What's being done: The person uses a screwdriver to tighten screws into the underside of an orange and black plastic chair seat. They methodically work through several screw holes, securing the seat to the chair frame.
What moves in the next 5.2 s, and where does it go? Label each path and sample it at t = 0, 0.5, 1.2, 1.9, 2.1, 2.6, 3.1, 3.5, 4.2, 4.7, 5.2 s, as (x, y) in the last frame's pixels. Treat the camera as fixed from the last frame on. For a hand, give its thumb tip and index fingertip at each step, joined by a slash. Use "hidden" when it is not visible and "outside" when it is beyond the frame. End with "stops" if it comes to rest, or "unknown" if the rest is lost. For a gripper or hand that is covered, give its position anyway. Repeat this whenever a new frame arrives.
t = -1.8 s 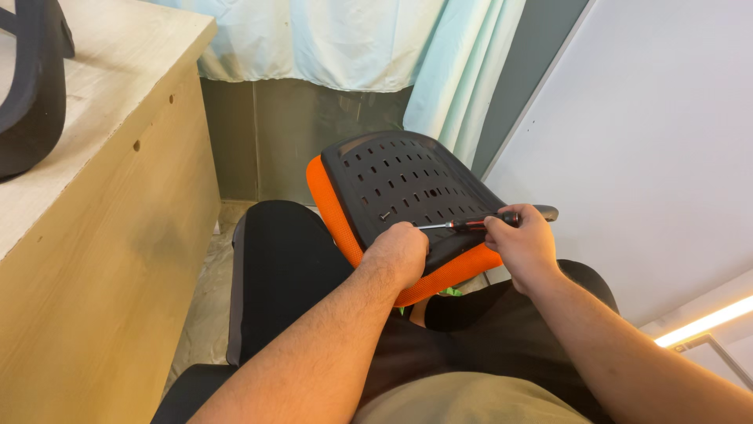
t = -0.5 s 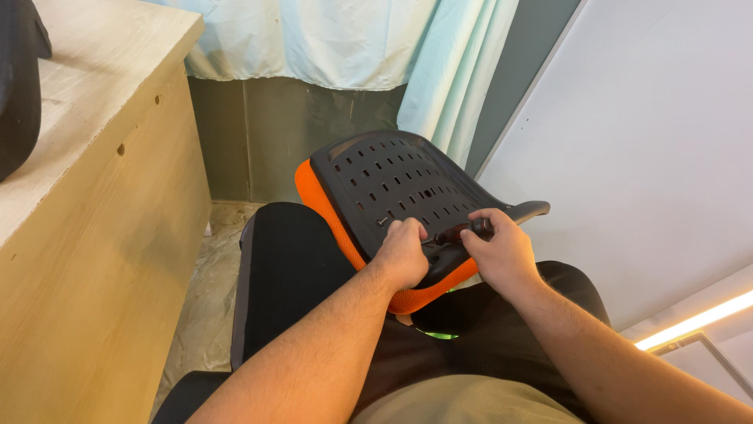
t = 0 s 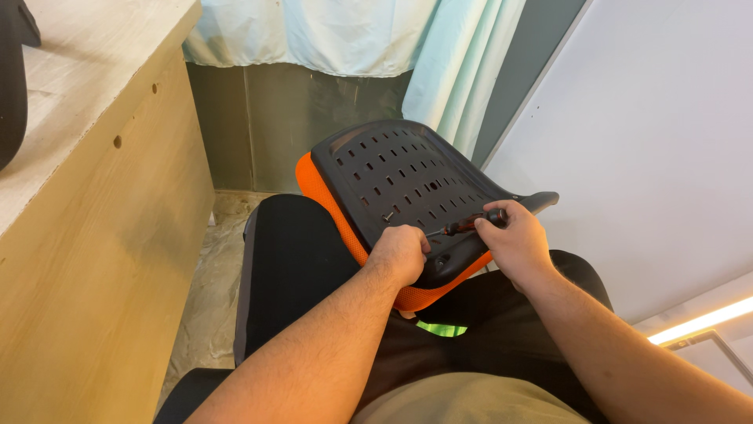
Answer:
red and black handled screwdriver: (464, 225) (462, 227) (463, 226) (466, 229) (467, 230) (490, 195) (490, 189) (491, 192) (488, 197) (483, 191) (471, 187)
small dark screw: hidden hidden (435, 242) hidden hidden hidden (442, 241) (448, 245) (449, 246) (447, 247) hidden
left hand: (420, 258)/(426, 251) (408, 265)/(409, 262) (427, 250)/(436, 242) (450, 256)/(446, 246) (448, 255)/(451, 249) (455, 254)/(445, 255) (442, 244)/(447, 250) (442, 244)/(450, 248) (441, 244)/(451, 247) (447, 252)/(447, 244) (451, 250)/(450, 252)
right hand: (478, 220)/(486, 209) (478, 223)/(484, 213) (477, 221)/(483, 212) (476, 223)/(482, 215) (475, 224)/(481, 217) (517, 166)/(521, 153) (517, 157)/(520, 145) (516, 159)/(519, 146) (509, 167)/(514, 155) (494, 164)/(508, 141) (490, 159)/(479, 125)

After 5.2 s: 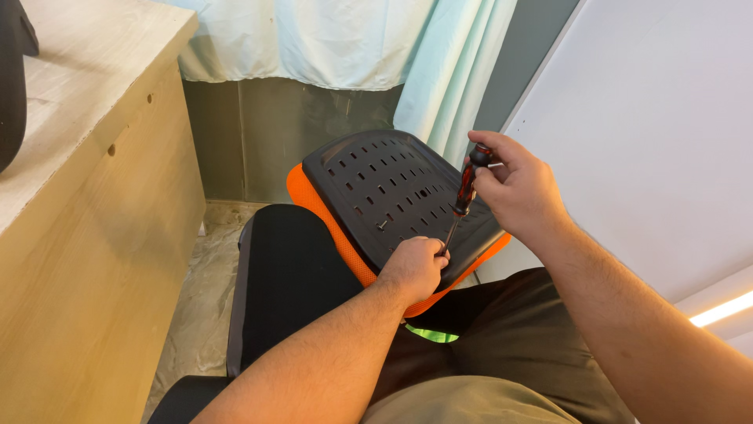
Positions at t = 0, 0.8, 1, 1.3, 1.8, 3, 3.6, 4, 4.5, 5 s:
red and black handled screwdriver: (465, 197) (474, 197) (476, 195) (470, 197) (466, 195) (472, 197) (488, 199) (499, 203) (487, 200) (471, 201)
right hand: (483, 170)/(472, 137) (493, 166)/(484, 139) (501, 170)/(481, 142) (488, 170)/(476, 148) (480, 167)/(474, 138) (491, 167)/(481, 143) (516, 168)/(508, 143) (534, 172)/(538, 152) (511, 166)/(506, 140) (489, 169)/(479, 137)

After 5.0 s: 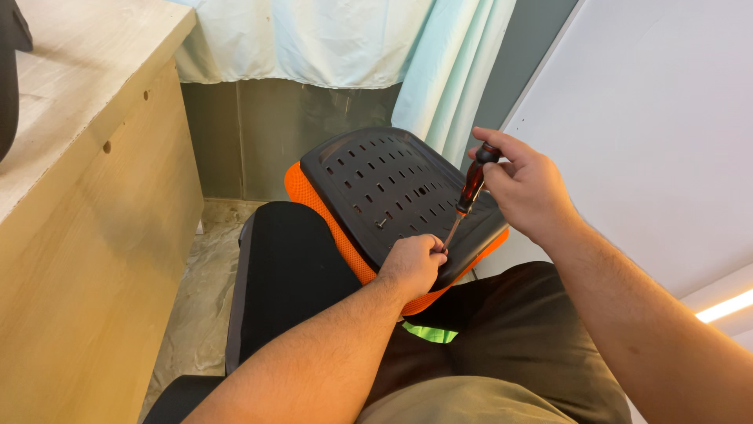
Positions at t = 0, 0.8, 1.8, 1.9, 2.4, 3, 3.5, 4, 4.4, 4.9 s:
left hand: (444, 256)/(443, 256) (446, 261)/(435, 262) (444, 256)/(440, 260) (441, 256)/(437, 260) (440, 261)/(427, 261) (483, 217)/(472, 204) (479, 210)/(478, 201) (477, 203)/(478, 199) (482, 201)/(473, 196) (481, 205)/(472, 198)
right hand: (486, 164)/(476, 132) (490, 170)/(481, 141) (487, 153)/(475, 139) (495, 155)/(474, 139) (492, 161)/(482, 142) (507, 156)/(484, 154) (516, 159)/(483, 154) (518, 163)/(485, 162) (505, 151)/(487, 157) (505, 154)/(488, 159)

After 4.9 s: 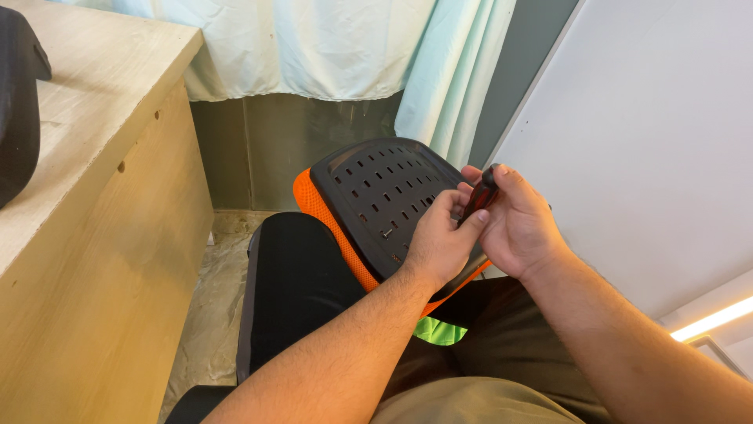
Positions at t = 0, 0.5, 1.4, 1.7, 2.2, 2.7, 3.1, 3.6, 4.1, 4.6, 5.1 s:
red and black handled screwdriver: (474, 206) (477, 206) (477, 203) (474, 220) (466, 218) (468, 221) (468, 215) (469, 217) (474, 215) stops
left hand: (483, 214)/(474, 207) (482, 216)/(476, 210) (478, 217)/(479, 215) (445, 277)/(435, 273) (444, 275)/(441, 268) (444, 277)/(438, 270) (446, 275)/(438, 270) (446, 275)/(446, 269) (449, 275)/(440, 272) (446, 272)/(446, 267) (449, 273)/(450, 264)
right hand: (505, 164)/(488, 169) (508, 164)/(490, 173) (498, 181)/(482, 154) (483, 185)/(478, 167) (477, 186)/(459, 160) (477, 187)/(472, 169) (486, 176)/(468, 157) (483, 182)/(473, 169) (493, 177)/(475, 158) (485, 183)/(478, 169) (498, 178)/(484, 160)

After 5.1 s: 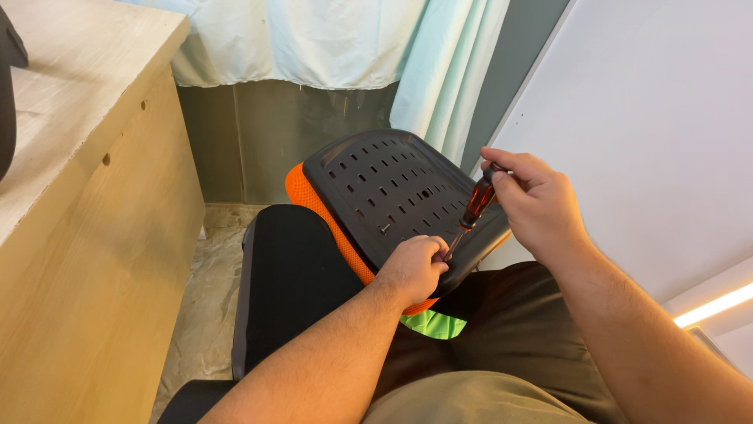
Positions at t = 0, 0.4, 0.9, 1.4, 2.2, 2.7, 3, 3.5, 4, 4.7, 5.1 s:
left hand: (447, 268)/(447, 260) (446, 266)/(449, 255) (483, 222)/(474, 207) (483, 224)/(472, 210) (486, 220)/(471, 207) (479, 215)/(476, 203) (483, 220)/(472, 204) (475, 218)/(474, 211) (479, 215)/(482, 210) (479, 220)/(475, 217) (474, 213)/(471, 203)
right hand: (498, 173)/(483, 155) (492, 184)/(485, 167) (501, 169)/(479, 161) (503, 164)/(485, 166) (508, 167)/(492, 163) (509, 169)/(488, 165) (511, 168)/(493, 169) (512, 172)/(488, 170) (512, 169)/(487, 166) (507, 170)/(489, 178) (509, 173)/(483, 173)

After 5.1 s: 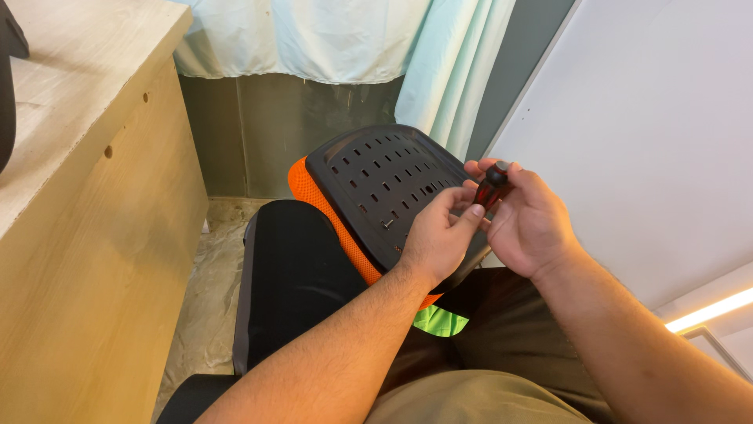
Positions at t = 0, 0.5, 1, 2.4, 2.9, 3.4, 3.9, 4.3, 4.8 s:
left hand: (481, 207)/(477, 197) (477, 213)/(481, 204) (474, 240)/(464, 222) (489, 228)/(477, 210) (478, 206)/(483, 207) (483, 220)/(476, 214) (484, 213)/(492, 211) (489, 206)/(486, 206) (482, 204)/(487, 211)
right hand: (517, 166)/(490, 166) (510, 179)/(497, 153) (495, 184)/(476, 167) (488, 178)/(515, 189) (522, 162)/(492, 158) (505, 162)/(493, 168) (511, 166)/(487, 164) (513, 157)/(492, 163) (519, 164)/(490, 163)

